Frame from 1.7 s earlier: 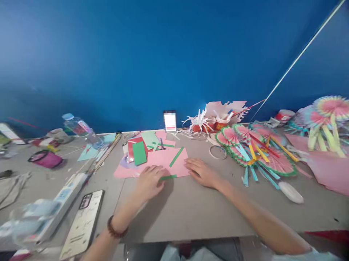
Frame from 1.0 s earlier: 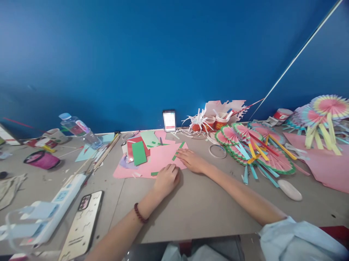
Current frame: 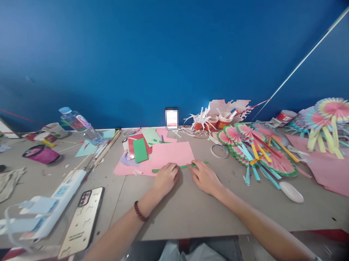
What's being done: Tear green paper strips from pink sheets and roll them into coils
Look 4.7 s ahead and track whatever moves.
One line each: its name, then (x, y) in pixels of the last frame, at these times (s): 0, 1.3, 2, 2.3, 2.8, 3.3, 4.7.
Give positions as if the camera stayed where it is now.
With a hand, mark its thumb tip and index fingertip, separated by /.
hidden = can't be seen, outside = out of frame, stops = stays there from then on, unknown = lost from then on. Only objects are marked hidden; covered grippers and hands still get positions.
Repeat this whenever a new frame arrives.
left hand: (176, 171)/(179, 172) (175, 172)/(182, 170) (174, 172)/(181, 170) (175, 172)/(181, 170) (190, 171)/(193, 171) (189, 172)/(192, 171) (193, 174)/(196, 168)
right hand: (194, 172)/(186, 166) (196, 171)/(188, 167) (196, 172)/(187, 167) (196, 172)/(188, 167) (197, 171)/(190, 169) (198, 170)/(188, 166) (199, 164)/(197, 164)

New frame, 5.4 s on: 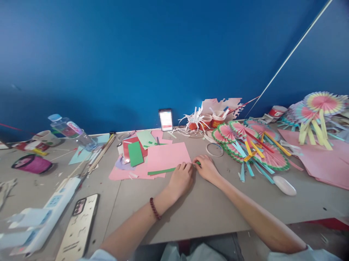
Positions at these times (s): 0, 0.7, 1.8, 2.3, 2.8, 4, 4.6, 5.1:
green paper strip: (193, 165) (193, 165) hidden (190, 166) (191, 167) hidden (183, 166) (181, 167)
pink paper sheet with green edge: (168, 157) (168, 157) (168, 157) (168, 157) (168, 157) (172, 158) (179, 167) (175, 167)
short green paper scrap: (198, 164) (198, 163) (198, 157) (195, 145) (192, 144) stops
left hand: (188, 174)/(194, 169) (189, 174)/(192, 169) (188, 173)/(192, 167) (188, 169)/(188, 170) (187, 169)/(190, 169) (189, 169)/(189, 170) (184, 160)/(186, 161) (185, 160)/(185, 161)
right hand: (195, 163)/(193, 164) (195, 163)/(193, 165) (197, 158)/(195, 157) (193, 142)/(192, 141) (191, 148)/(187, 148) (195, 168)/(192, 170) (200, 162)/(196, 162) (215, 155)/(212, 155)

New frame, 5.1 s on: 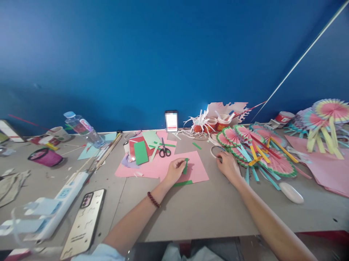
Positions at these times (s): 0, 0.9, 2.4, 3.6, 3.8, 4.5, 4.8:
green paper strip: (185, 167) hidden hidden (186, 160) stops
thin white tape roll: (218, 152) (195, 158) (204, 160) (200, 179) stops
left hand: (189, 161)/(189, 162) (194, 175)/(200, 173) (189, 169)/(195, 168) (186, 158)/(187, 162) (187, 159)/(188, 163) stops
right hand: (219, 158)/(216, 158) (196, 165)/(197, 162) (197, 163)/(198, 166) (187, 162)/(192, 166) stops

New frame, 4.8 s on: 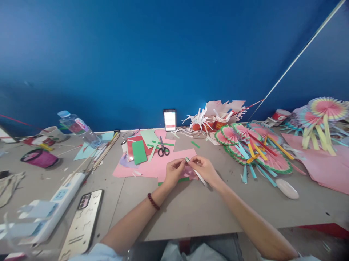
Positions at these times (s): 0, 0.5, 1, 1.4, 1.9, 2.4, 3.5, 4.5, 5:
left hand: (188, 160)/(188, 163) (188, 160)/(189, 164) (189, 160)/(188, 164) (185, 158)/(184, 164) (185, 158)/(184, 164) (190, 162)/(186, 166) (184, 157)/(181, 168) (186, 158)/(184, 166) (186, 158)/(184, 165)

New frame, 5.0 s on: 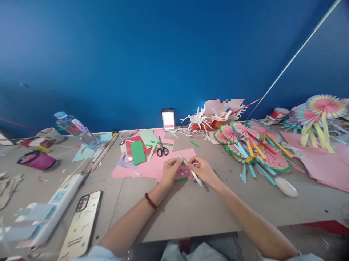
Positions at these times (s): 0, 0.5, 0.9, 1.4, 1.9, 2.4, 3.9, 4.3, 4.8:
thin white tape roll: (196, 178) (196, 177) (195, 176) hidden hidden hidden (191, 157) (199, 149) (201, 144)
left hand: (184, 157)/(183, 165) (183, 157)/(182, 163) (181, 155)/(181, 161) (180, 155)/(179, 160) (186, 159)/(182, 162) (186, 161)/(184, 159) (185, 159)/(186, 158) (192, 164)/(189, 167) (192, 165)/(188, 165)
right hand: (184, 165)/(190, 166) (184, 165)/(189, 164) (184, 168)/(186, 162) (185, 166)/(189, 160) (183, 165)/(187, 168) (187, 164)/(186, 167) (194, 156)/(196, 161) (199, 150)/(201, 156) (199, 147)/(198, 150)

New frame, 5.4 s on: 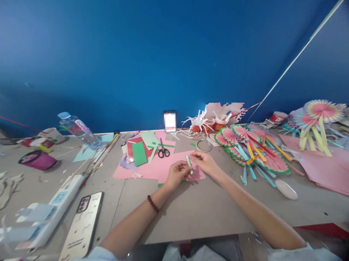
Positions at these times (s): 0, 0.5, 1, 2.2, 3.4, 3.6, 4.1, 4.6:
green paper strip: (189, 162) (194, 165) (197, 165) (192, 168) (188, 165) (188, 165) (184, 158) (184, 158)
white tape backing strip: hidden hidden hidden hidden hidden (193, 165) (195, 156) (211, 137)
left hand: (195, 167)/(189, 167) (199, 172)/(194, 178) (200, 174)/(198, 181) (191, 165)/(186, 168) (190, 165)/(189, 169) (189, 165)/(189, 169) (181, 158)/(180, 164) (178, 157)/(176, 161)
right hand: (189, 156)/(189, 160) (193, 156)/(194, 160) (195, 155)/(196, 160) (189, 162)/(191, 162) (190, 163)/(189, 167) (191, 163)/(190, 167) (198, 154)/(199, 157) (218, 137)/(220, 140)

